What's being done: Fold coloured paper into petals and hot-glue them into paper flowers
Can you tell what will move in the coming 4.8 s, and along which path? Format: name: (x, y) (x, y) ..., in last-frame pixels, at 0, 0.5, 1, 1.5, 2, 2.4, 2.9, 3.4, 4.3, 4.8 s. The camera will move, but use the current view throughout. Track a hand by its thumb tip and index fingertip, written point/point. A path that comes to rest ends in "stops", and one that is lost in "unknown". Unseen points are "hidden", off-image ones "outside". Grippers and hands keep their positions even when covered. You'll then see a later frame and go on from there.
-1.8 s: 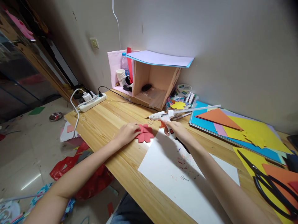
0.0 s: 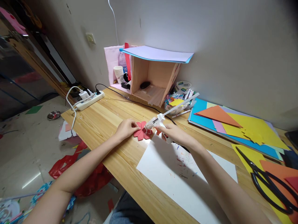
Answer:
white hot glue gun: (156, 122) (164, 115) (163, 116) (161, 118) (156, 119) (154, 119) (156, 119) (161, 116) (164, 114) (159, 118)
left hand: (141, 128)/(137, 129) (141, 126)/(138, 123) (137, 128)/(133, 129) (142, 127)/(138, 129) (138, 125)/(138, 128) (138, 125)/(138, 128) (140, 126)/(139, 127) (141, 124)/(138, 121) (144, 127)/(143, 129) (142, 124)/(142, 127)
right hand: (157, 126)/(159, 136) (164, 118)/(165, 130) (163, 120)/(164, 130) (160, 121)/(160, 131) (156, 122)/(161, 135) (154, 122)/(159, 134) (156, 122)/(160, 133) (160, 120)/(161, 130) (163, 117)/(166, 129) (158, 122)/(161, 133)

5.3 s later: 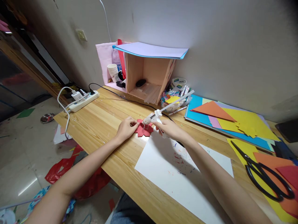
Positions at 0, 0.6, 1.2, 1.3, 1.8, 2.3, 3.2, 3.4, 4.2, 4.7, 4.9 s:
red paper flower: (144, 128) (144, 128) (143, 128) (143, 128) (144, 128) (144, 128) (146, 134) (153, 129) (206, 142) stops
white hot glue gun: (155, 118) (156, 118) (160, 115) (160, 115) (161, 114) (161, 113) (135, 103) stops
left hand: (139, 123)/(139, 126) (139, 124)/(139, 126) (141, 126)/(139, 127) (142, 126)/(139, 127) (142, 126)/(138, 126) (141, 125)/(137, 119) (143, 130)/(147, 126) (150, 125)/(152, 126) (210, 140)/(202, 136) (208, 138)/(201, 134) (207, 141)/(201, 134)
right hand: (153, 121)/(158, 132) (155, 121)/(161, 132) (159, 119)/(161, 130) (160, 119)/(162, 130) (161, 118)/(167, 129) (161, 117)/(163, 127) (132, 108)/(134, 109) (147, 112)/(146, 110) (216, 145)/(210, 144) stops

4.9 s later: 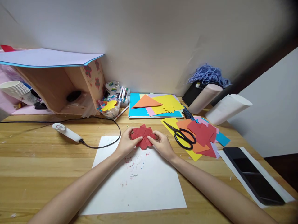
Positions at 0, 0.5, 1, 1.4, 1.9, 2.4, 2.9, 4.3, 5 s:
red paper flower: (143, 137) (145, 137) (145, 137) (149, 130) (147, 131) (149, 130) stops
left hand: (144, 136)/(140, 131) (142, 136)/(142, 135) (137, 134)/(139, 134) (136, 133)/(136, 133) (141, 134)/(139, 134) (138, 134)/(139, 132) (133, 131)/(134, 137) (132, 129)/(136, 134) (133, 130)/(137, 132)
right hand: (149, 137)/(148, 137) (149, 138)/(148, 137) (149, 137)/(147, 137) (154, 132)/(153, 130) (152, 133)/(151, 131) (154, 132)/(153, 130) stops

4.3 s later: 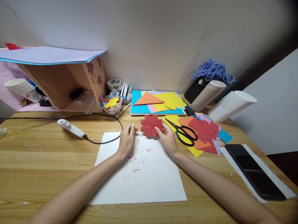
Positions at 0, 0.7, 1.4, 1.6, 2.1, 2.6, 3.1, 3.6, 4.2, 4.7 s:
left hand: (134, 126)/(137, 130) (135, 127)/(138, 128) (137, 131)/(138, 130) (135, 131)/(137, 135) (133, 129)/(133, 136) (139, 129)/(140, 129) (139, 129)/(139, 128) (137, 128)/(138, 126) (107, 95)/(106, 92) (123, 110)/(128, 111)

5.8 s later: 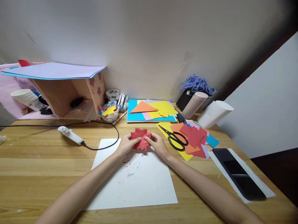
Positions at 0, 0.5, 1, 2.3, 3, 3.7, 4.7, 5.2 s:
red paper flower: (141, 139) (140, 140) (151, 131) (168, 109) stops
orange paper square: (143, 108) (143, 108) (143, 108) (143, 108) (143, 108) (144, 109) (147, 130) (184, 124)
orange paper square: hidden hidden hidden hidden hidden hidden (131, 127) (144, 108)
left hand: (142, 138)/(141, 137) (142, 138)/(142, 138) (133, 128)/(139, 131) (135, 132)/(137, 136) (135, 132)/(137, 137) (135, 132)/(139, 136) (128, 130)/(133, 126) (135, 110)/(138, 105)
right hand: (146, 138)/(145, 138) (146, 138)/(145, 139) (154, 134)/(153, 133) (171, 108)/(174, 108) (152, 109)/(155, 107) (153, 112)/(153, 112) (163, 132)/(168, 134) (189, 132)/(192, 133)

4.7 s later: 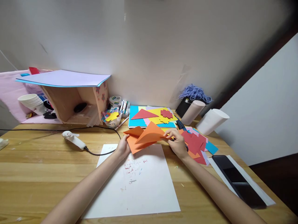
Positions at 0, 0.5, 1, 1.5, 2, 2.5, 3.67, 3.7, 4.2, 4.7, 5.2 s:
orange paper square: (149, 136) (185, 131) (158, 140) (144, 149) (146, 139) (147, 143) (147, 150) stops
orange paper square: (134, 133) (146, 114) (144, 119) stops
left hand: (131, 135)/(135, 132) (137, 115)/(139, 111) unknown
right hand: (164, 137)/(170, 140) (189, 138)/(193, 139) (169, 151)/(168, 153) (156, 154)/(150, 155) (158, 144)/(155, 142) (156, 145)/(158, 149) (157, 144)/(156, 145) stops

